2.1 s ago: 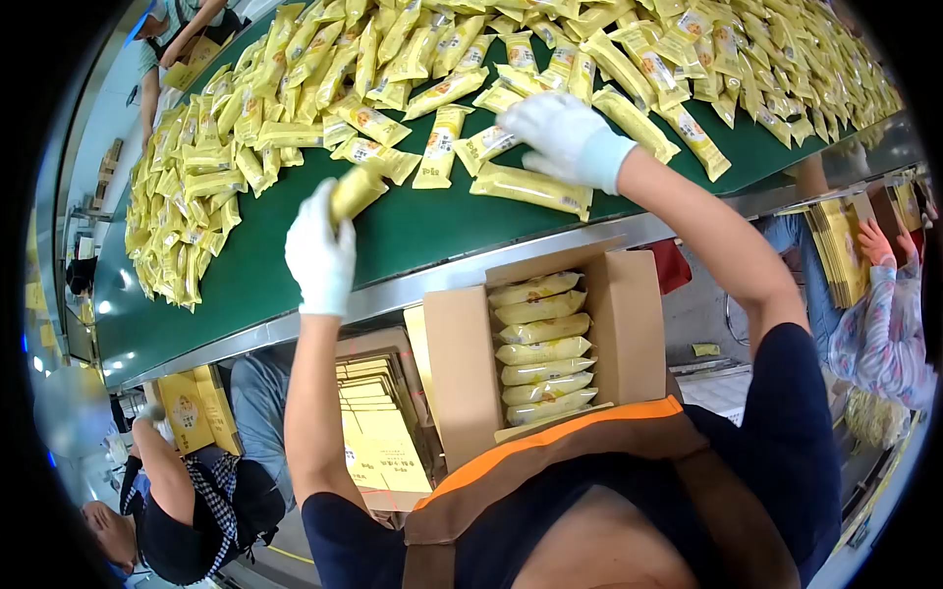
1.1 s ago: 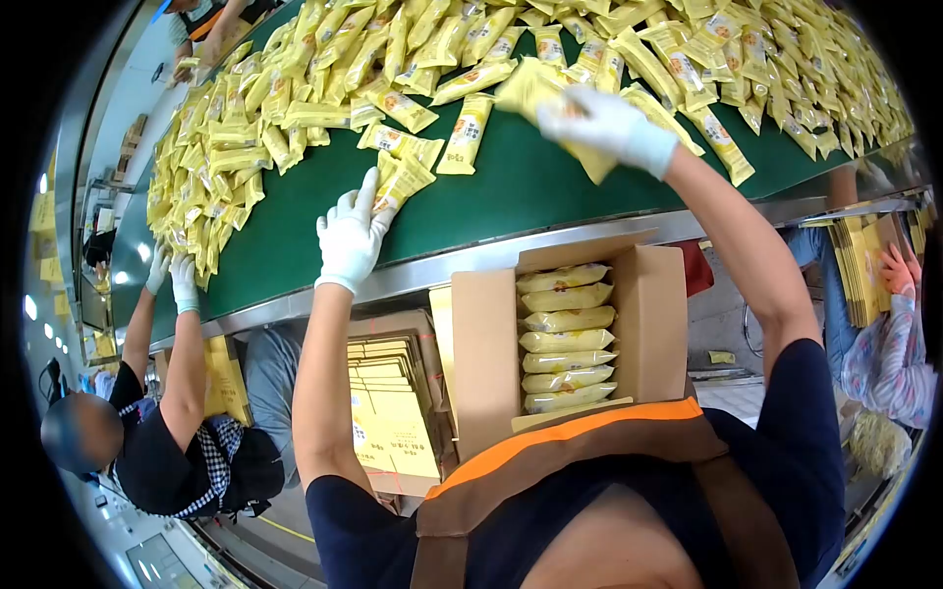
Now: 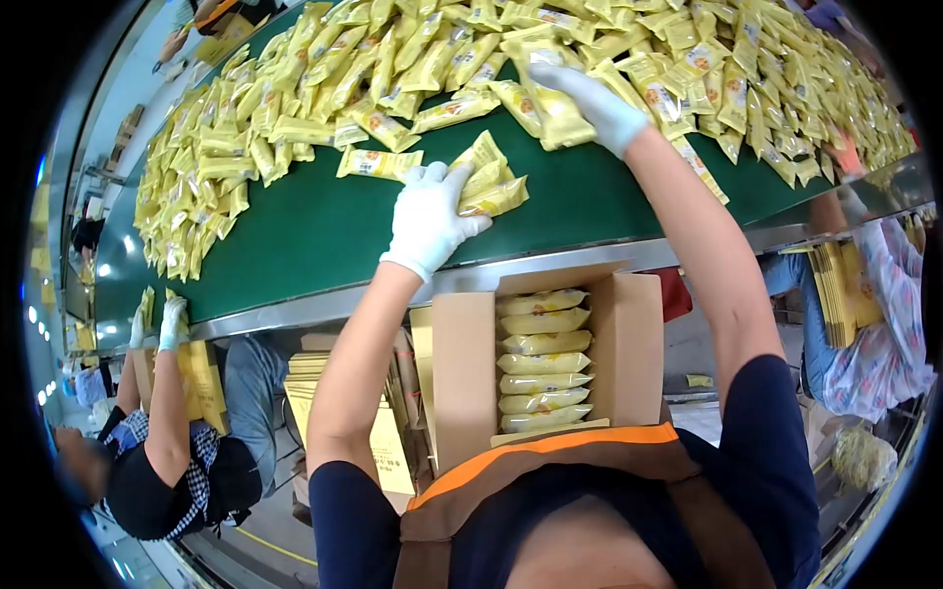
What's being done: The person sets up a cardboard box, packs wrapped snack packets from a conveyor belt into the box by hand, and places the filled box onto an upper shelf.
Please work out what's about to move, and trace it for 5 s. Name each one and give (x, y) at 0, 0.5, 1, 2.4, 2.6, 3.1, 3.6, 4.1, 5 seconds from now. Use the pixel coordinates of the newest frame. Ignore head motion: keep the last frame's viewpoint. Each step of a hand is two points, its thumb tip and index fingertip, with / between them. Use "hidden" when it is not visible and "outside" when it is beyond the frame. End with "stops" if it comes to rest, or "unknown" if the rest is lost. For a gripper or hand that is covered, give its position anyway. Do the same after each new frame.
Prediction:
bunch of yellow snack packets: (479, 184) (397, 176) (359, 168) (368, 245) (566, 336) (578, 331) (572, 308) stops
bunch of yellow snack packets: (551, 91) (575, 177) (576, 185) (594, 359) (575, 386) (542, 430) (576, 380) stops
bunch of yellow snack packets: hidden hidden hidden hidden hidden hidden hidden (547, 225) (443, 214)
bunch of yellow snack packets: hidden hidden hidden hidden hidden hidden hidden (600, 181) (555, 169)
left hand: (485, 218)/(462, 165) (405, 207)/(376, 139) (379, 187)/(337, 140) (400, 284)/(378, 210) (522, 420)/(547, 281) (566, 364)/(605, 301) (582, 252)/(617, 215) (533, 238)/(547, 205) (441, 238)/(428, 191)
right hand: (527, 75)/(529, 77) (563, 202)/(571, 147) (580, 223)/(581, 161) (618, 368)/(573, 313) (565, 402)/(523, 366) (563, 450)/(524, 418) (578, 156)/(582, 108) (610, 194)/(614, 168) (562, 189)/(565, 159)

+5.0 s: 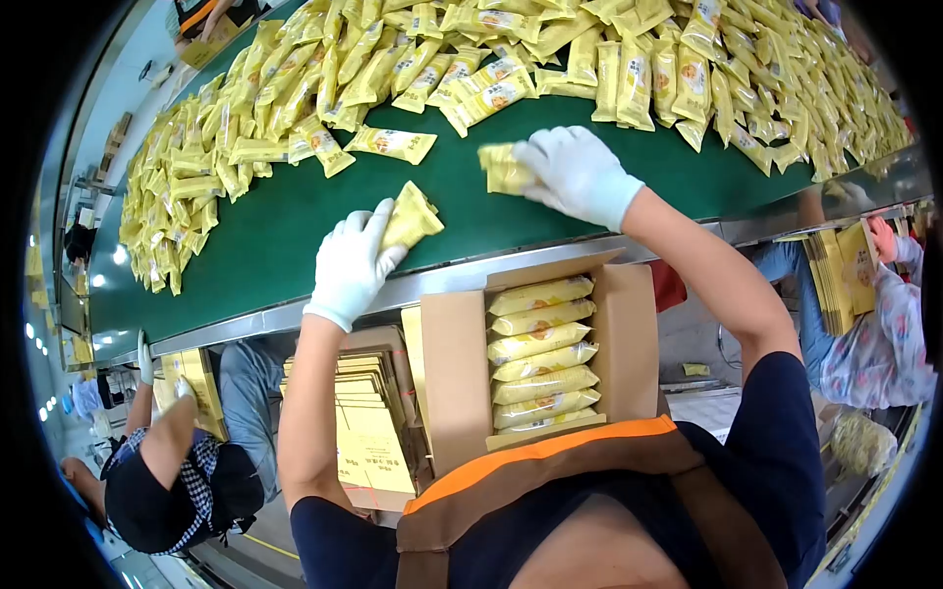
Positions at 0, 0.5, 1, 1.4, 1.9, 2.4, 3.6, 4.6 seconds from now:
yellow cardboard box: (542, 356) (542, 356) (542, 356) (542, 356) (533, 361) (487, 155) hidden hidden
yellow cardboard box: hidden hidden hidden hidden hidden (513, 561) (536, 363) (636, 458)
bunch of yellow snack packets: (404, 224) (408, 231) (395, 232) (578, 335) (551, 335) (869, 91) hidden hidden
bunch of yellow snack packets: (519, 169) (485, 132) (574, 167) (522, 411) (549, 411) (722, 371) hidden hidden
left hand: (403, 249)/(386, 202) (412, 260)/(396, 208) (400, 257)/(368, 205) (546, 380)/(556, 288) (557, 358)/(557, 301) (367, 309)/(360, 280) (461, 344)/(426, 315) (439, 376)/(428, 328)
right hand: (527, 190)/(529, 157) (499, 153)/(486, 105) (587, 204)/(596, 134) (558, 419)/(527, 369) (620, 372)/(607, 364) (856, 362)/(912, 320) (610, 224)/(604, 203) (682, 348)/(696, 339)

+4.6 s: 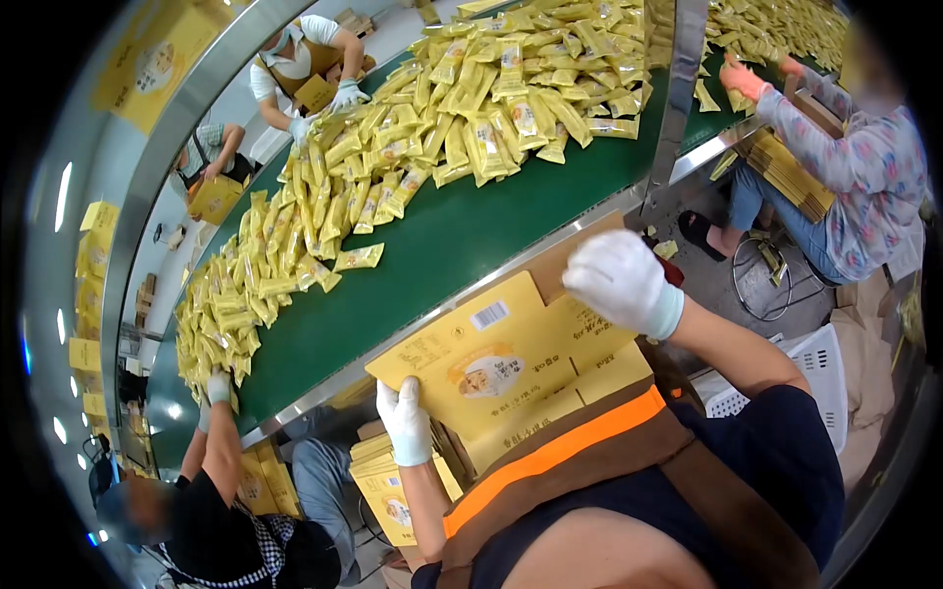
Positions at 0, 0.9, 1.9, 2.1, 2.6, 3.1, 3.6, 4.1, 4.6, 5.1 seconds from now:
yellow cardboard box: (508, 361) (531, 355) (513, 347) (507, 349) (521, 341) (534, 331) stops
bunch of yellow snack packets: hidden hidden hidden hidden hidden hidden hidden (421, 257) (469, 226) (426, 269)
left hand: (409, 377)/(399, 350) (454, 370)/(461, 314) (426, 362)/(402, 335) (488, 354)/(468, 315) (472, 367)/(444, 333) (382, 252)/(366, 238) (419, 238)/(363, 227) (426, 268)/(407, 248) (462, 250)/(457, 210) (435, 286)/(419, 264)
right hand: (576, 290)/(571, 274) (562, 331)/(550, 318) (546, 427)/(541, 407) (532, 416)/(524, 395) (570, 263)/(556, 238) (489, 140)/(502, 110) (425, 174)/(411, 149) (465, 174)/(443, 144) (535, 195)/(528, 172) (529, 196)/(527, 184)

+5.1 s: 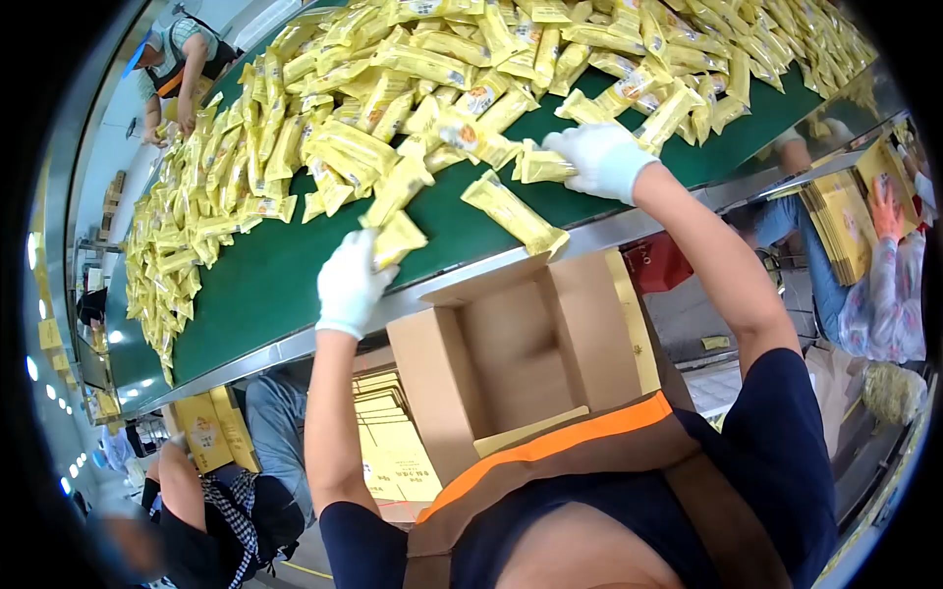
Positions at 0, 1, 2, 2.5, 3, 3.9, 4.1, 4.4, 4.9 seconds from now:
bunch of yellow snack packets: (390, 241) (428, 203) (523, 199) (446, 233) (451, 221) (583, 326) (592, 324) (589, 312) hidden
bunch of yellow snack packets: (554, 165) (572, 152) (676, 169) (646, 171) (595, 195) (544, 399) (556, 406) (583, 408) (582, 361)
left hand: (399, 265)/(381, 232) (435, 247)/(417, 188) (513, 242)/(499, 162) (450, 277)/(422, 202) (462, 267)/(445, 190) (562, 358)/(598, 285) (572, 352)/(600, 284) (571, 332)/(596, 274) (547, 300)/(557, 267)
right hand: (550, 171)/(550, 151) (573, 187)/(578, 141) (685, 198)/(663, 136) (650, 196)/(639, 129) (606, 229)/(568, 165) (543, 400)/(526, 382) (566, 409)/(536, 389) (600, 424)/(564, 403) (581, 324)/(540, 317)

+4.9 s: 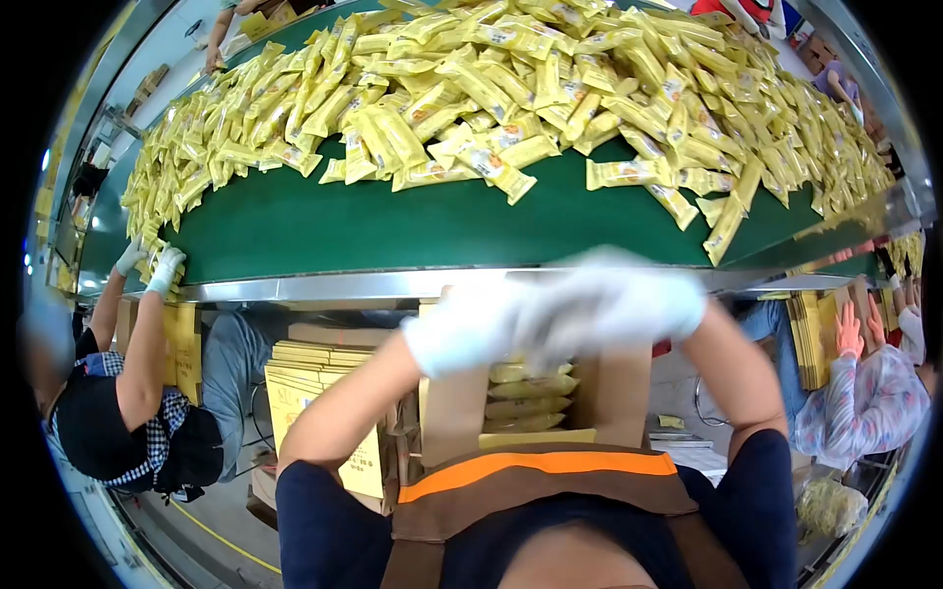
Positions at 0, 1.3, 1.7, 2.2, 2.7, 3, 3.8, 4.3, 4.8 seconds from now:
bunch of yellow snack packets: hidden (503, 199) (474, 219) (482, 233) (539, 213) (541, 252) (497, 245) (453, 177) (409, 174)
bunch of yellow snack packets: hidden (626, 181) (639, 211) (631, 191) (645, 228) (620, 193) (632, 218) (652, 230) (646, 259)
left hand: (523, 320)/(540, 295) (497, 229)/(516, 169) (472, 240)/(476, 195) (476, 252)/(487, 213) (533, 247)/(544, 183) (534, 270)/(555, 229) (499, 270)/(492, 211) (471, 205)/(442, 148) (436, 164)/(419, 153)
right hand: (551, 338)/(518, 324) (630, 189)/(643, 196) (634, 237)/(654, 198) (625, 193)/(643, 178) (643, 252)/(663, 209) (624, 221)/(637, 173) (625, 235)/(629, 190) (648, 241)/(647, 213) (646, 271)/(649, 226)

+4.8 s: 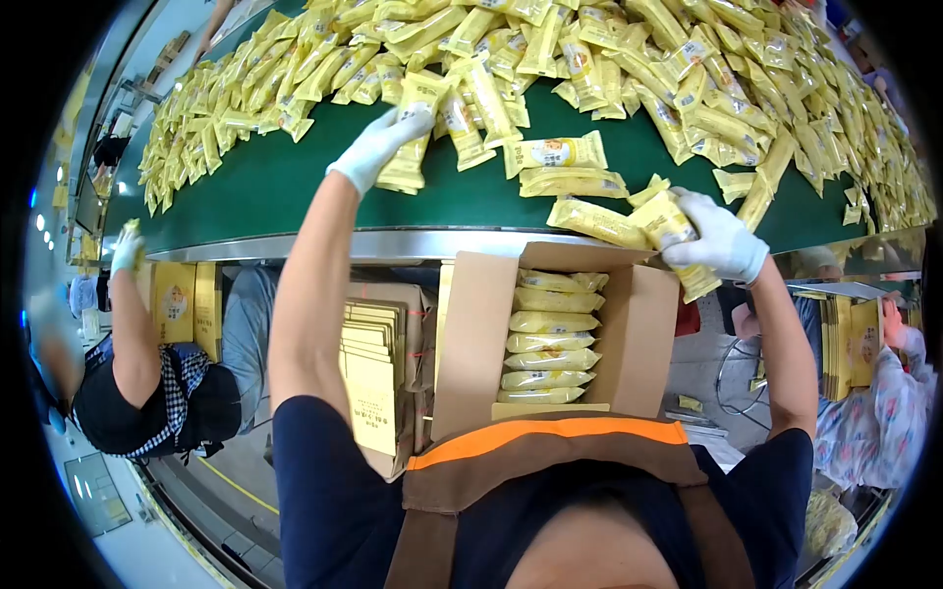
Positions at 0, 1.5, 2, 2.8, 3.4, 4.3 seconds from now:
bunch of yellow snack packets: (411, 133) (597, 325) (585, 312) stops
bunch of yellow snack packets: (673, 236) (539, 411) (572, 378) stops
bunch of yellow snack packets: hidden hidden hidden (573, 193) (519, 214) (457, 192)
bunch of yellow snack packets: hidden hidden hidden (525, 147) (519, 118) (684, 299)
left hand: (434, 123)/(421, 110) (571, 354)/(622, 287) (610, 315)/(655, 299) (544, 209)/(562, 177) (515, 230)/(510, 181) (477, 191)/(466, 163)
right hand: (671, 252)/(679, 200) (548, 434)/(523, 387) (721, 214)/(753, 191) (538, 158)/(529, 145) (499, 108)/(497, 115) (694, 350)/(663, 257)

